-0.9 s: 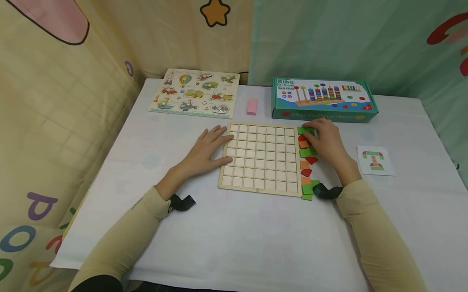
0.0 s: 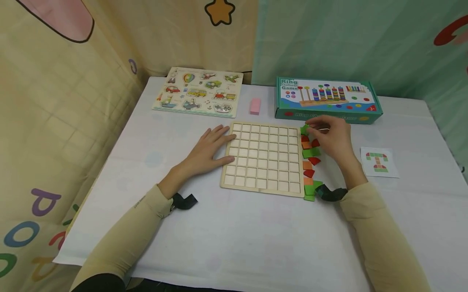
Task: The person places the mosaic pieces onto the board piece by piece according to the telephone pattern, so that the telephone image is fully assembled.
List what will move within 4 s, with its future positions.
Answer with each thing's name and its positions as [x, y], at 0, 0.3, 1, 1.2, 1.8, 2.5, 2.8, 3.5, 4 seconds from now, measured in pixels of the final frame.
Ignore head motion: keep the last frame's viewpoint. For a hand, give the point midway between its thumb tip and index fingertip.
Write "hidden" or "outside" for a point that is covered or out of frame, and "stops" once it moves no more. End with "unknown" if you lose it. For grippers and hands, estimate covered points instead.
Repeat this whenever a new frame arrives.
green square tile: [307, 128] [281, 131] [273, 138] stops
green square tile: [303, 131] hidden hidden hidden hidden [305, 130] [305, 130] [298, 124] [272, 134]
right hand: [307, 124] [283, 127] [273, 135] [272, 136] [285, 129] [304, 129] [305, 129] [300, 121] [274, 130]

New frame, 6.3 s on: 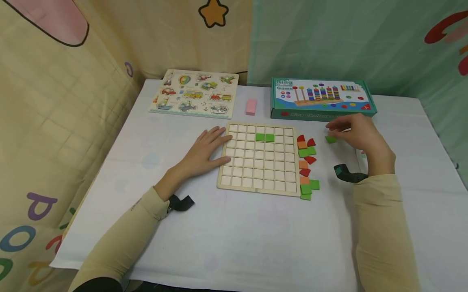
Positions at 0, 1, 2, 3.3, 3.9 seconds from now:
green square tile: [331, 139] [316, 134] [279, 147] stops
right hand: [328, 130] [318, 130] [279, 145] [299, 139] [296, 131]

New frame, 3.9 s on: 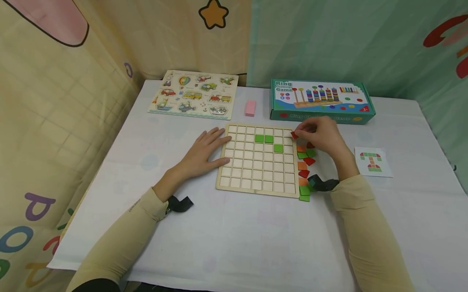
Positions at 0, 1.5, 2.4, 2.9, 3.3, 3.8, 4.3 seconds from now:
red quarter-circle tile: [295, 135] [278, 140] stops
red quarter-circle tile: [310, 145] [310, 145] [311, 142] [308, 144] [307, 148] [306, 144] [253, 134]
right hand: [295, 133] [297, 131] [308, 142] [305, 139] [304, 143] [302, 139] [250, 127]

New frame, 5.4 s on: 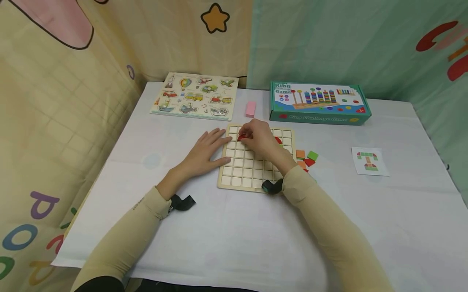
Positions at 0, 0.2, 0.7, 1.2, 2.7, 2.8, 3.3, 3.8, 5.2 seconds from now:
orange square tile: [300, 154] [300, 154] [300, 154] [300, 151] [259, 147] stops
green square tile: [301, 155] [301, 155] [301, 155] [301, 155] [301, 155] [301, 155] [301, 155] [301, 155] [285, 141]
right hand: [240, 137] [252, 136] [294, 148] [300, 152] [258, 148] [258, 148] [260, 147] [294, 141] [287, 136]

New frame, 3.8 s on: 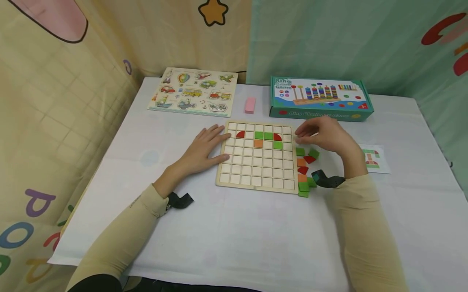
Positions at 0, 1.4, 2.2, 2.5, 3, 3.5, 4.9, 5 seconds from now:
green square tile: [300, 152] [285, 138] [250, 132] stops
right hand: [295, 138] [287, 133] [249, 128] [249, 131] [256, 130] [258, 130] [265, 129] [265, 128]

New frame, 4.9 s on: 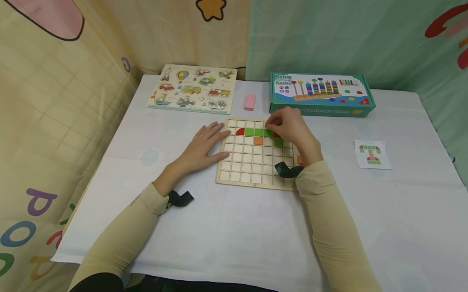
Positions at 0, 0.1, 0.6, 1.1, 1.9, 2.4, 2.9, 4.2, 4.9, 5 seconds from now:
green square tile: [314, 151] [314, 151] [314, 151] [313, 150] [313, 151] [314, 150] [286, 132] [239, 137] stops
right hand: [265, 126] [265, 125] [294, 132] [311, 148] [312, 150] [312, 151] [286, 131] [231, 139] [244, 135] [254, 136]

